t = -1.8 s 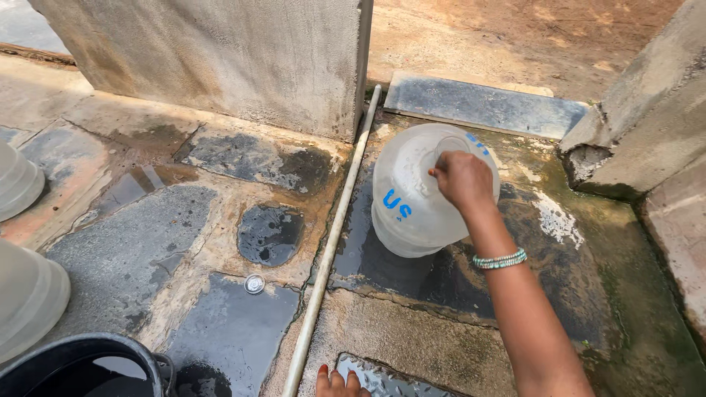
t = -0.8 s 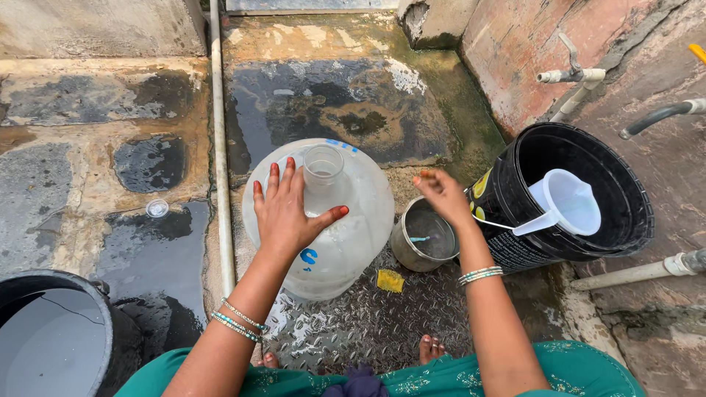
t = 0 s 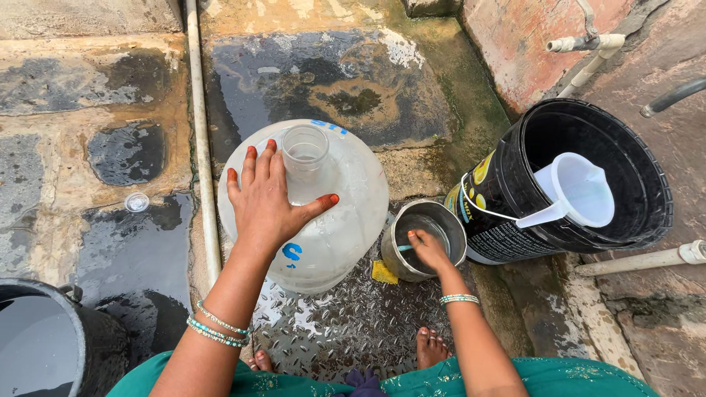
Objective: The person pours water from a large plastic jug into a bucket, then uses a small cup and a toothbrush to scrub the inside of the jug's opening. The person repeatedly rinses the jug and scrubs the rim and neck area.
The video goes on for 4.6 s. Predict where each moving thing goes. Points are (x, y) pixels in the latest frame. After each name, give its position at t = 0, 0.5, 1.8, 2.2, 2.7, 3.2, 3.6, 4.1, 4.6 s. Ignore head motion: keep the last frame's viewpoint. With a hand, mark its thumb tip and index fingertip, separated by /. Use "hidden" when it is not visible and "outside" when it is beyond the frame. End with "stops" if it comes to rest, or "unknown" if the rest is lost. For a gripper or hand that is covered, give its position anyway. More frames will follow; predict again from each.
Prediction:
large translucent plastic water jug: (306, 205) (305, 202) (313, 201) (312, 204) (357, 227) (368, 244) stops
handful of dark gravel: hidden hidden (425, 226) (430, 226) (471, 220) (511, 193) (516, 197) (514, 198) (510, 198)
left hand: (335, 204)/(277, 152) (334, 208)/(275, 157) (342, 205)/(281, 156) (347, 205)/(275, 140) (410, 205)/(397, 160) (456, 233)/(459, 187) (463, 238)/(467, 189) stops
right hand: (407, 231)/(413, 232) (398, 261)/(416, 230) (439, 210)/(431, 208) (442, 214)/(438, 211) (484, 210)/(484, 202) (541, 180)/(533, 172) (554, 176)/(533, 172) (552, 173)/(531, 174) (548, 173)/(525, 175)

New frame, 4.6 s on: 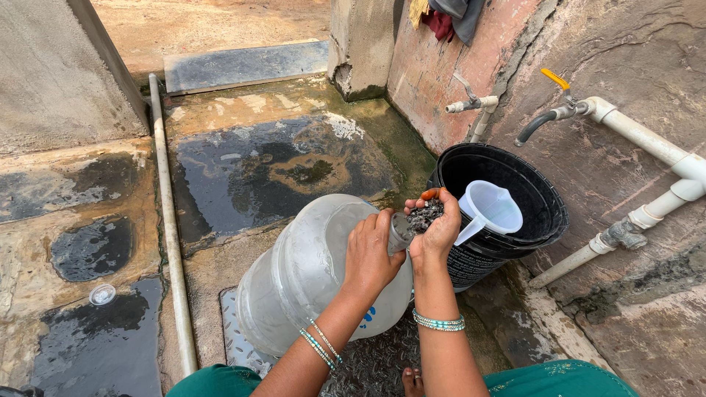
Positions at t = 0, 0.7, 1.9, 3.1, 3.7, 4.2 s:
large translucent plastic water jug: (322, 275) (320, 273) (291, 237) (290, 243) (305, 255) (310, 258)
handful of dark gravel: hidden hidden hidden (384, 270) (393, 277) (408, 264)
left hand: (400, 254)/(390, 213) (399, 254)/(389, 212) (326, 222)/(302, 187) (322, 225)/(299, 192) (345, 231)/(327, 195) (354, 230)/(335, 195)
right hand: (446, 191)/(430, 196) (454, 187)/(417, 198) (371, 280)/(390, 269) (389, 259)/(385, 262) (401, 264)/(395, 260) (418, 254)/(412, 247)

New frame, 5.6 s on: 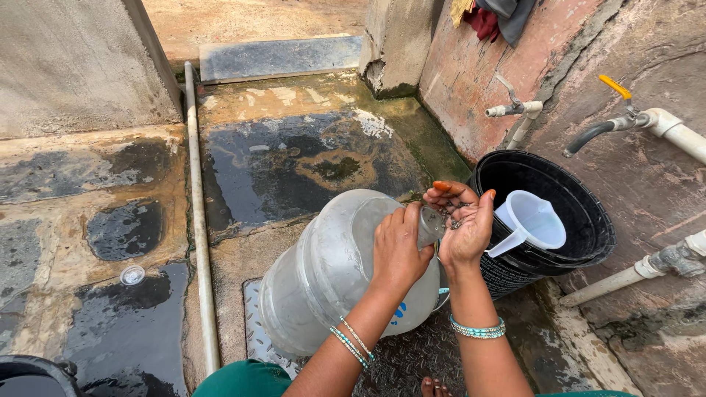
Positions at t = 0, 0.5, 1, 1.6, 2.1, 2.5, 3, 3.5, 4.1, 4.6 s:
large translucent plastic water jug: (346, 272) (347, 270) (327, 255) (288, 248) (294, 285) (295, 295) (297, 297) (298, 300) (301, 292) (306, 294)
purple and teal toothbrush: (443, 291) (443, 291) (443, 291) (443, 291) (430, 294) (397, 210) (359, 230) (286, 281) (305, 265) (309, 270)
left hand: (428, 249)/(417, 204) (426, 246)/(416, 199) (373, 229)/(354, 188) (307, 229)/(284, 196) (313, 236)/(299, 205) (323, 269)/(301, 209) (323, 275)/(305, 218) (314, 280)/(320, 232) (319, 270)/(327, 228) (332, 276)/(331, 229)
right hand: (497, 190)/(438, 185) (506, 194)/(441, 184) (431, 223)/(418, 234) (389, 290)/(404, 291) (443, 304)/(442, 298) (417, 235)/(420, 226) (404, 221)/(406, 203) (302, 243)/(304, 241) (328, 203)/(329, 223) (321, 208)/(327, 225)

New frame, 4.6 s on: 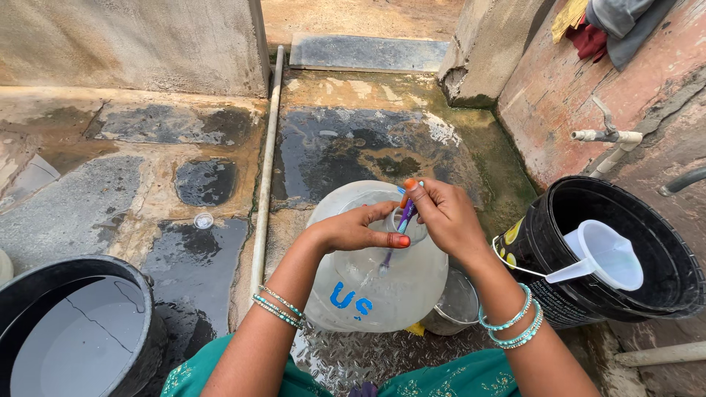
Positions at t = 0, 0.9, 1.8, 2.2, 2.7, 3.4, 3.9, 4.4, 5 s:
purple and teal toothbrush: (400, 225) (426, 210) (461, 203) (428, 213) (427, 225) (479, 222) (466, 228) (434, 210) (464, 201)
left hand: (405, 245)/(406, 207) (401, 243)/(401, 206) (393, 248)/(398, 213) (390, 252)/(401, 218) (389, 261)/(401, 219) (393, 268)/(409, 230) (395, 258)/(407, 223) (405, 251)/(403, 210) (406, 248)/(400, 209)
right hand: (412, 178)/(410, 198) (451, 163)/(441, 189) (491, 156)/(471, 186) (427, 179)/(422, 202) (401, 195)/(408, 210) (462, 199)/(456, 216) (455, 198)/(454, 211) (450, 166)/(445, 188) (500, 152)/(482, 173)

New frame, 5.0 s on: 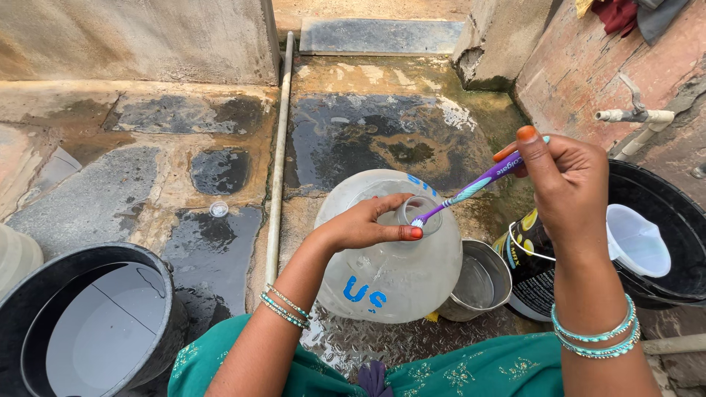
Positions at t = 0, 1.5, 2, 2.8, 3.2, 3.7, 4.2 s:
purple and teal toothbrush: (474, 186) (418, 210) (415, 218) (444, 210) (444, 212) (413, 217) (406, 217)
left hand: (416, 237)/(410, 198) (404, 248)/(397, 193) (392, 254)/(411, 210) (385, 249)/(407, 210) (383, 252)/(405, 219) (420, 248)/(405, 196) (397, 248)/(404, 188)
right hand: (514, 135)/(495, 159) (431, 174)/(423, 192) (418, 176)/(420, 192) (478, 177)/(463, 198) (470, 172)/(458, 196) (412, 190)/(414, 204) (413, 195)/(410, 208)

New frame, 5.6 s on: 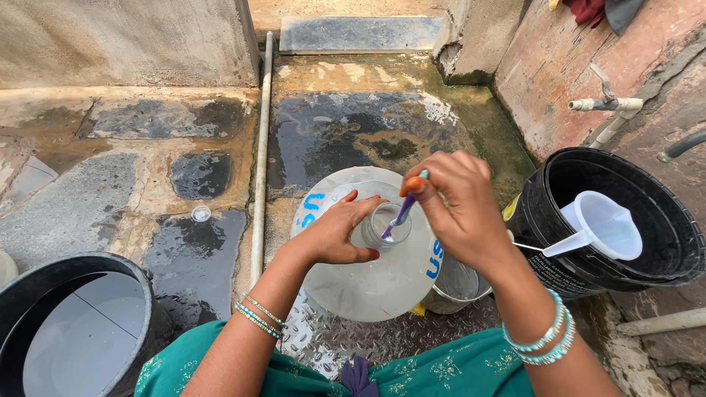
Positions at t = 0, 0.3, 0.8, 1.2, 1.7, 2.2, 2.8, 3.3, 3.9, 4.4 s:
purple and teal toothbrush: (404, 210) (417, 205) (408, 208) (395, 220) (387, 223) (383, 225) (382, 227) (379, 231) (380, 231) (396, 225)
left hand: (372, 259)/(387, 198) (373, 260)/(388, 200) (372, 260)/(385, 198) (373, 257)/(387, 197) (383, 259)/(387, 202) (376, 256)/(383, 196) (366, 265)/(389, 205) (365, 269)/(389, 218) (366, 268)/(389, 211) (364, 268)/(389, 223)
right hand: (411, 181)/(410, 192) (432, 173)/(425, 190) (414, 178)/(413, 188) (385, 187)/(388, 191) (379, 204)/(380, 197) (381, 211)/(384, 208) (382, 201)/(386, 206) (379, 213)/(386, 215) (381, 209)/(385, 213) (401, 204)/(409, 214)

